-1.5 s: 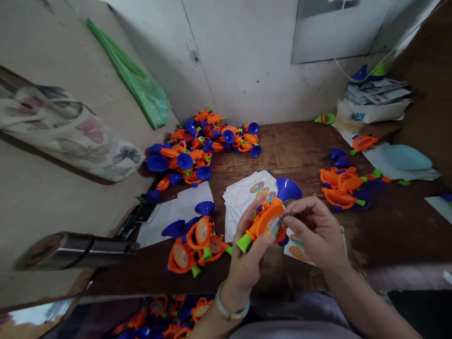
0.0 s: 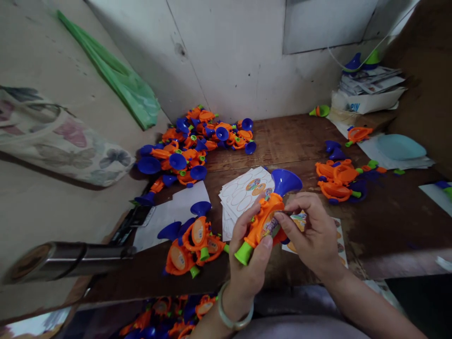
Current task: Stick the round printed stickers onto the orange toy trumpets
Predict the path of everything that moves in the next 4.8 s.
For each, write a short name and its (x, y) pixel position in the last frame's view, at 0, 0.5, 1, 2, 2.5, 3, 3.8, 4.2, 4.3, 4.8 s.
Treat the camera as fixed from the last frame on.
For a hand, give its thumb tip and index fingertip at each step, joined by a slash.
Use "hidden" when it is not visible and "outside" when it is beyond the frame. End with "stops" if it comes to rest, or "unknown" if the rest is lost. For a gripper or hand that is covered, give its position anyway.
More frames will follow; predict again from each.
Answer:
orange toy trumpet with blue bell: (266, 218) (261, 225) (180, 247) (182, 253) stops
partly used sticker sheet: (250, 189) (250, 189) (251, 196) (279, 244) (279, 240) (283, 236) (280, 234) (277, 238) (270, 234) (274, 224)
oval printed sticker: (270, 226) (267, 236) (231, 244) (184, 255) stops
oval printed sticker: hidden hidden hidden hidden hidden hidden hidden (281, 305) (280, 243) (282, 210)
left hand: (265, 235)/(255, 208) (266, 242)/(259, 216) (202, 252)/(197, 229) (280, 212)/(273, 199) (280, 218)/(276, 205) (283, 217)/(277, 207) (282, 215)/(274, 206) (264, 200)/(254, 191) (267, 200)/(257, 191) (276, 209)/(268, 200)
right hand: (279, 211)/(285, 215) (266, 215)/(290, 180) (261, 196)/(264, 182) (285, 211)/(276, 213) (290, 228)/(281, 231) (290, 225)/(293, 237) (292, 225)/(277, 225) (287, 272)/(281, 279) (293, 254)/(286, 252) (292, 229)/(278, 226)

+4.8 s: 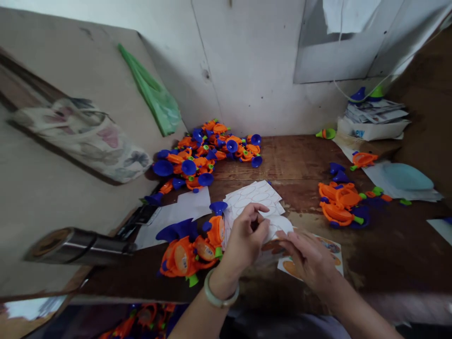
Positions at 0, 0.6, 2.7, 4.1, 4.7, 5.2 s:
orange toy trumpet with blue bell: (246, 156) (246, 156) (280, 246) (276, 241) (276, 241) (274, 238)
partly used sticker sheet: (270, 239) (275, 260) (253, 201) stops
oval printed sticker: (280, 226) (294, 208) (337, 170) (324, 184) (328, 182) (341, 186)
oval printed sticker: hidden (284, 247) (293, 179) (289, 244) (289, 243) (299, 239)
left hand: (274, 224)/(268, 214) (283, 209)/(279, 205) (284, 254)/(278, 216) (289, 259)/(277, 224) (285, 252)/(279, 225) (285, 261)/(272, 222)
right hand: (289, 247)/(275, 241) (292, 227)/(286, 225) (294, 215)/(337, 186) (296, 235)/(335, 199) (299, 233)/(338, 200) (313, 225)/(351, 191)

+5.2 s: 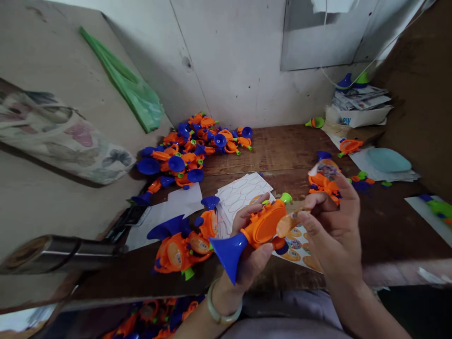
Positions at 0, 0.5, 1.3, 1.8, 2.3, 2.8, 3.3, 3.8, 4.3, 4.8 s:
orange toy trumpet with blue bell: (263, 226) (265, 225) (263, 222) (262, 226) (287, 199) (259, 216) (262, 220) stops
oval printed sticker: (323, 170) (303, 171) (299, 169) (296, 173) (331, 156) (276, 205) (270, 221) (271, 222) (268, 221) (265, 225)
oval printed sticker: (286, 224) (274, 230) (272, 225) (270, 229) (282, 209) hidden hidden hidden hidden hidden
left hand: (272, 246)/(260, 211) (283, 248)/(266, 209) (268, 233)/(261, 208) (271, 235)/(263, 210) unknown
right hand: (298, 210)/(333, 175) (284, 219)/(316, 181) (281, 215)/(310, 182) (279, 212)/(306, 183) (300, 203)/(322, 179) (268, 238)/(270, 222) (278, 209)/(286, 209) (274, 212)/(284, 211) (273, 210)/(279, 210) (272, 210)/(275, 211)

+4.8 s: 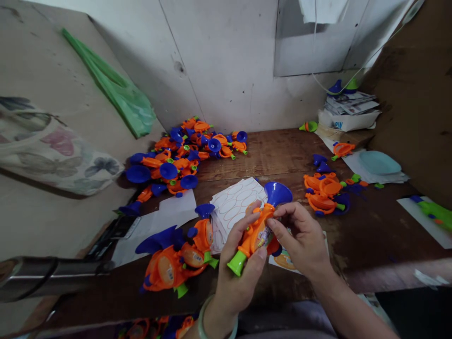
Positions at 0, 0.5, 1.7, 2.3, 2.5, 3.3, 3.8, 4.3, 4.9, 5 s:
orange toy trumpet with blue bell: (256, 233) (246, 236) (186, 240) stops
partly used sticker sheet: (237, 201) (237, 201) (252, 251) (260, 257) (261, 258) (259, 272) (265, 253) (270, 268) (271, 272) (275, 266)
oval printed sticker: (263, 237) (253, 244) (187, 236) stops
oval printed sticker: hidden hidden (259, 235) (265, 249) (265, 255) (266, 255) (271, 251) (272, 253) (291, 211) (294, 208)
oval printed sticker: hidden hidden (270, 243) (279, 253) (279, 258) (280, 259) (286, 255) (287, 259) (286, 256) (288, 251)
left hand: (263, 245)/(257, 217) (249, 244)/(242, 222) (251, 208)/(246, 192) (255, 209)/(253, 201) (256, 213)/(256, 205) (255, 211)/(255, 207) (257, 214)/(258, 209) (258, 215)/(256, 212) (256, 204)/(250, 201) (257, 203)/(250, 201)
right hand: (269, 219)/(272, 221) (260, 219)/(272, 188) (273, 222)/(264, 203) (282, 243)/(265, 242) (276, 238)/(264, 233) (283, 237)/(269, 243) (285, 238)/(277, 240) (290, 241)/(276, 245) (294, 245)/(298, 222) (295, 244)/(300, 222)

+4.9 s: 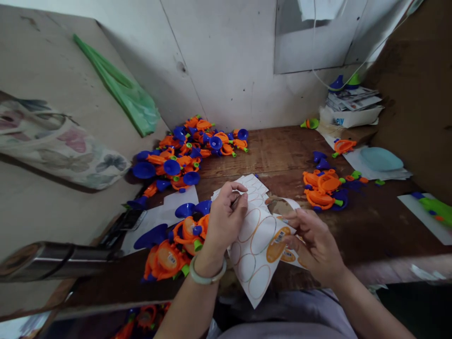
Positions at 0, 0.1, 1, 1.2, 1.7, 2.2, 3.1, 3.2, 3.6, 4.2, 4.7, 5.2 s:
orange toy trumpet with blue bell: (181, 180) (181, 180) (181, 180) (181, 180) (181, 180) (181, 180) (174, 169) (164, 161) (236, 218) (237, 220) (235, 229) (233, 229)
partly used sticker sheet: (258, 254) (260, 249) (268, 226) (269, 225) (269, 231) (264, 236) (227, 193) stops
oval printed sticker: (284, 203) (287, 201) (299, 205) (300, 203) (297, 205) (294, 208) (304, 189) (306, 183) (259, 172) (272, 168) (254, 179) (259, 181)
oval printed sticker: (278, 245) (280, 241) (286, 227) (287, 226) (284, 226) (278, 225) (260, 243) (257, 246) (242, 261) (262, 225) (241, 234) (233, 232)
left hand: (251, 197)/(245, 194) (251, 196)/(246, 194) (269, 184)/(264, 183) (268, 184)/(261, 183) (261, 189)/(257, 187) (251, 189)/(252, 186) (191, 154)/(189, 156) (184, 152)/(183, 155) (195, 215)/(212, 212) (242, 231)/(233, 213) (232, 239)/(227, 199) (235, 247)/(227, 208)
right hand: (286, 236)/(290, 213) (288, 235)/(292, 214) (292, 219)/(294, 216) (292, 218)/(298, 214) (291, 216)/(299, 213) (291, 215)/(286, 220) (291, 215)/(300, 207) (290, 213)/(310, 194) (259, 232)/(277, 179) (265, 209)/(286, 173) (245, 221)/(266, 184) (244, 222)/(268, 185)

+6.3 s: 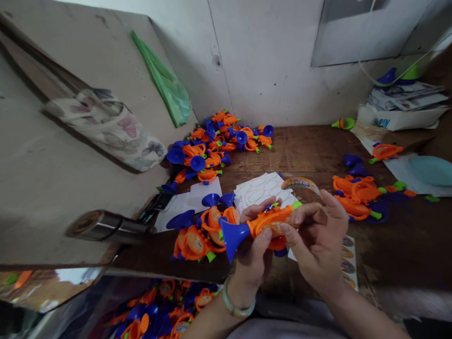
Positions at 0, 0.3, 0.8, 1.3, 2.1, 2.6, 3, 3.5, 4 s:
orange toy trumpet with blue bell: (267, 224) (265, 228) (263, 227) (298, 199) (260, 219) (262, 217) (261, 218) (259, 220) (158, 244)
oval printed sticker: (301, 185) (300, 179) (296, 178) (338, 166) (270, 223) (269, 223) (266, 226) (260, 230) (155, 244)
oval printed sticker: (273, 231) (273, 231) (273, 232) (301, 209) hidden hidden hidden hidden hidden
left hand: (269, 229)/(261, 213) (269, 234)/(259, 219) (268, 235)/(256, 220) (278, 227)/(271, 209) (270, 241)/(255, 205) (266, 233)/(255, 206) (266, 232)/(258, 211) (264, 237)/(255, 213) (143, 240)/(157, 234)
right hand: (285, 222)/(319, 191) (287, 217)/(317, 191) (286, 213)/(310, 185) (293, 210)/(340, 185) (272, 215)/(282, 209) (271, 217)/(282, 211) (276, 213)/(278, 213) (274, 208)/(293, 190) (249, 204)/(253, 188)

